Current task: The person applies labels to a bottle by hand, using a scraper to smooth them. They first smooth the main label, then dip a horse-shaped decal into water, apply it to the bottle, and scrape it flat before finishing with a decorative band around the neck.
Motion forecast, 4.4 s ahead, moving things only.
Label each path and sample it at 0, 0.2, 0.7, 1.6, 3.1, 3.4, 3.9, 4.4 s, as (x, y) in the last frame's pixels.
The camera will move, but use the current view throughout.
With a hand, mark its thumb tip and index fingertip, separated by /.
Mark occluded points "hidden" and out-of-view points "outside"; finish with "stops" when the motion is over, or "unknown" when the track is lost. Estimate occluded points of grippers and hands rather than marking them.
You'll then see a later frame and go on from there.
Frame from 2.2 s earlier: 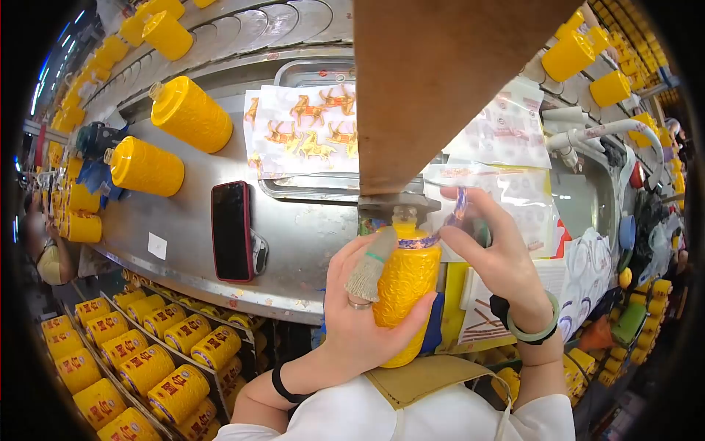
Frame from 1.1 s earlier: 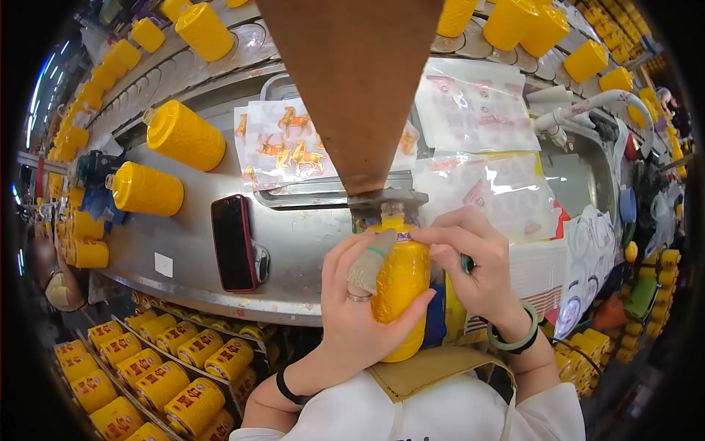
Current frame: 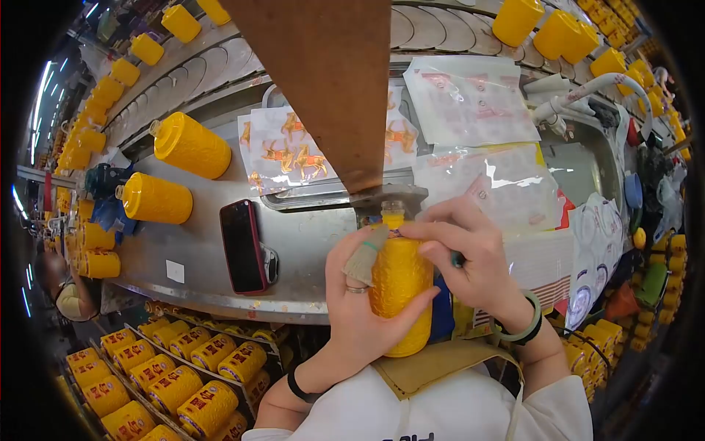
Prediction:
small teal scraper: (457, 259) (464, 259) (457, 259) (476, 250) (455, 269) stops
left hand: (423, 290)/(384, 235) (414, 285)/(381, 233) (425, 291)/(383, 235) (395, 288)/(362, 231) (398, 291)/(366, 236) (397, 292)/(369, 237) (367, 282)/(373, 227) (387, 270)/(372, 233)
right hand: (418, 246)/(413, 229) (422, 246)/(419, 231) (419, 248)/(409, 231) (437, 238)/(433, 227) (420, 260)/(412, 230) stops

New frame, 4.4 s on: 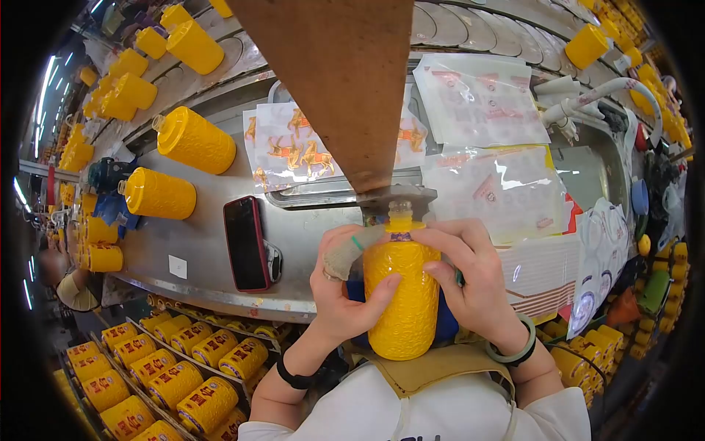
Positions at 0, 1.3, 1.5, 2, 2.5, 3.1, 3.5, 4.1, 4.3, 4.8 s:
purple patterned band decal: (401, 236) hidden hidden hidden hidden (420, 235) (415, 233) (408, 229) stops
small teal scraper: (459, 278) (436, 341) (433, 336) (427, 345) (428, 345) (430, 345) (432, 345) (439, 340) (435, 340) (438, 347)
left hand: (394, 274)/(379, 236) (349, 237)/(377, 216) (341, 218)/(391, 220) (347, 214)/(394, 224) (362, 223)/(383, 222) (356, 217)/(399, 224) (369, 223)/(392, 218) (341, 223)/(365, 214) (381, 264)/(381, 225) (386, 271)/(378, 234)
right hand: (424, 265)/(419, 234) (407, 341)/(447, 277) (409, 335)/(449, 274) (419, 337)/(441, 285) (418, 346)/(438, 297) (416, 344)/(443, 293) (421, 340)/(443, 280) (419, 336)/(451, 275) (418, 335)/(442, 276) (431, 335)/(430, 288)

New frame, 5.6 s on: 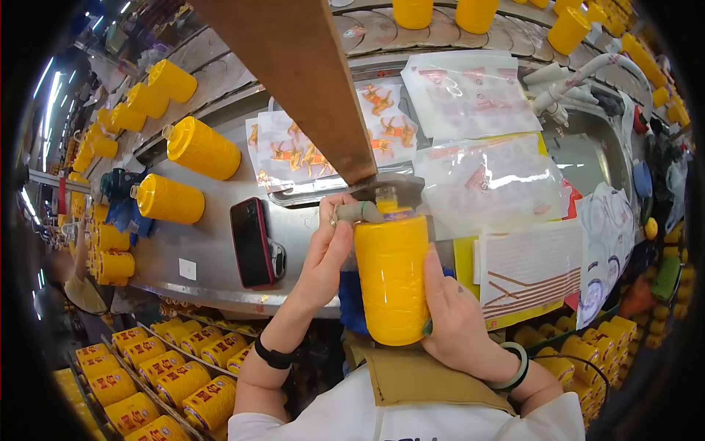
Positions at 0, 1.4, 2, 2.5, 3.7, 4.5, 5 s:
thin gold stripe decal: hidden hidden hidden hidden (492, 301) (432, 339) (402, 340)
small teal scraper: (427, 327) (531, 263) (533, 238) (536, 237) (519, 309) (438, 362) (458, 354)
left hand: (347, 225)/(369, 210) (395, 317)/(354, 244) (418, 320)/(365, 272) (410, 321)/(361, 276) (407, 324)/(358, 283) (396, 327)/(363, 294) (390, 338)/(357, 285)
right hand: (429, 317)/(423, 266) (513, 256)/(512, 234) (519, 243)/(517, 220) (516, 251)/(523, 224) (487, 297)/(480, 293) (417, 348)/(392, 351) (425, 342)/(408, 342)

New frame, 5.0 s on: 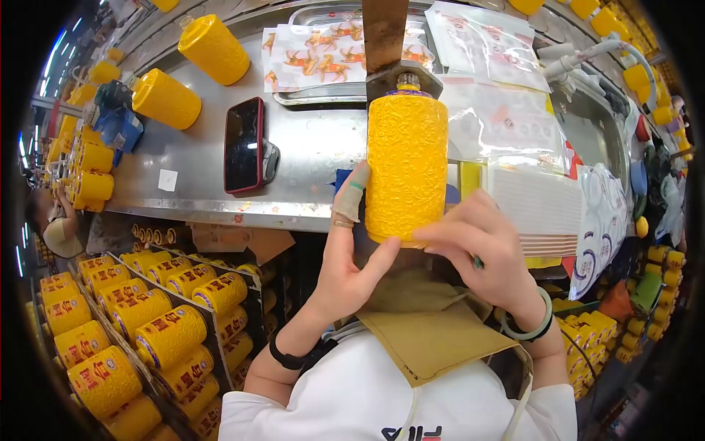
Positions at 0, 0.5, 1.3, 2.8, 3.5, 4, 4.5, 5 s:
thin gold stripe decal: (411, 241) (413, 244) (415, 245) (424, 245) (420, 246) (420, 244) (421, 244) (426, 243)
small teal scraper: (477, 262) (476, 250) (476, 248) (492, 246) stops
left hand: (394, 241)/(364, 169) (393, 242)/(364, 173) (400, 260)/(399, 247) (395, 243)/(401, 242) (389, 239)/(393, 231) (391, 240)/(379, 214) (393, 239)/(397, 234) (400, 240)/(412, 240)
right hand: (437, 248)/(421, 238) (430, 246)/(444, 244) (431, 243)/(442, 242) (452, 243)/(458, 243) (448, 243)/(455, 241) (448, 243)/(455, 242) (450, 242)/(456, 241) (451, 238)/(455, 237)

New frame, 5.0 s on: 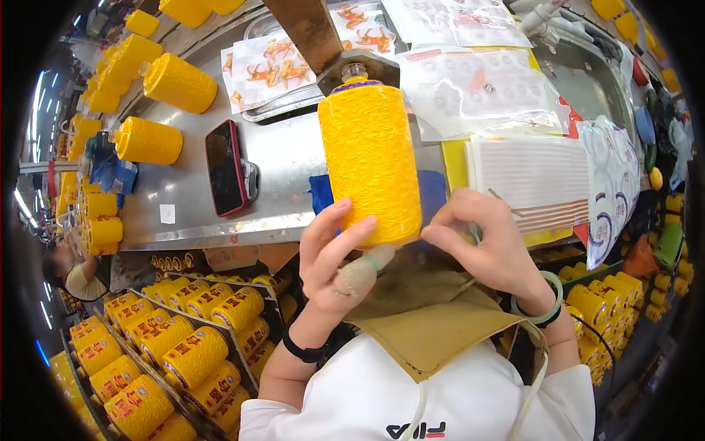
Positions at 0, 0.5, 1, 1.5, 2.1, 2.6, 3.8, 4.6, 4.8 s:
thin gold stripe decal: (403, 243) (403, 242) (403, 243) (394, 243) (395, 245) (389, 245) (382, 242) (376, 248) (374, 245)
small teal scraper: (475, 232) (472, 233) (473, 231) (467, 234) (462, 236) (454, 231) (489, 227) (438, 52) (386, 17)
left hand: (379, 241)/(385, 243) (379, 246)/(385, 245) (372, 246)/(381, 246) (369, 245)/(363, 232) (371, 243)/(378, 245) (364, 243)/(351, 224) (384, 243)/(394, 243) (322, 192)/(324, 163) (309, 178)/(314, 151)
right hand: (429, 233)/(436, 231) (425, 238)/(435, 235) (427, 235)/(436, 233) (420, 238)/(431, 236) (417, 239)/(432, 236) (406, 240)/(420, 225) (485, 179)/(463, 184) (417, 55)/(419, 51) (378, 34)/(393, 29)

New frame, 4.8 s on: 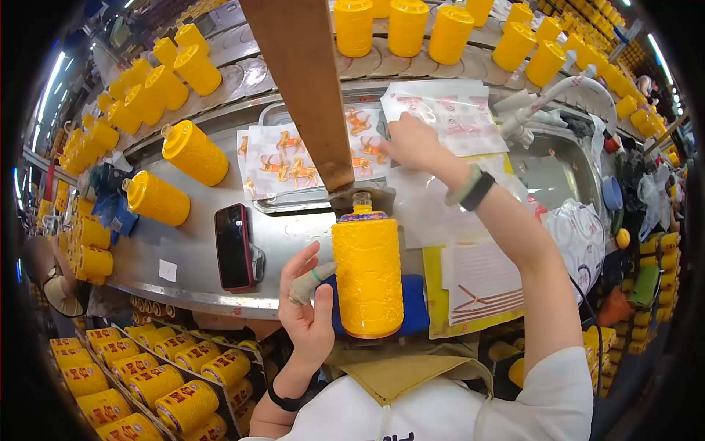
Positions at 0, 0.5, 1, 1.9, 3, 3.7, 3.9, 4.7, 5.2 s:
small teal scraper: (387, 130) (376, 123) (530, 204) (578, 259) (583, 295) (557, 237) (547, 219) hidden hidden
left hand: (327, 286)/(330, 264) (330, 278)/(336, 258) (350, 282)/(332, 252) (339, 277)/(326, 248) (339, 277)/(326, 247) (356, 282)/(338, 250) stops
right hand: (379, 147)/(392, 140) (368, 140)/(382, 131) (519, 209)/(522, 200) (570, 259)/(574, 249) (579, 289)/(586, 280) (564, 251)/(568, 238) (536, 217)/(537, 205) (408, 161)/(416, 144) (431, 130)/(436, 133)

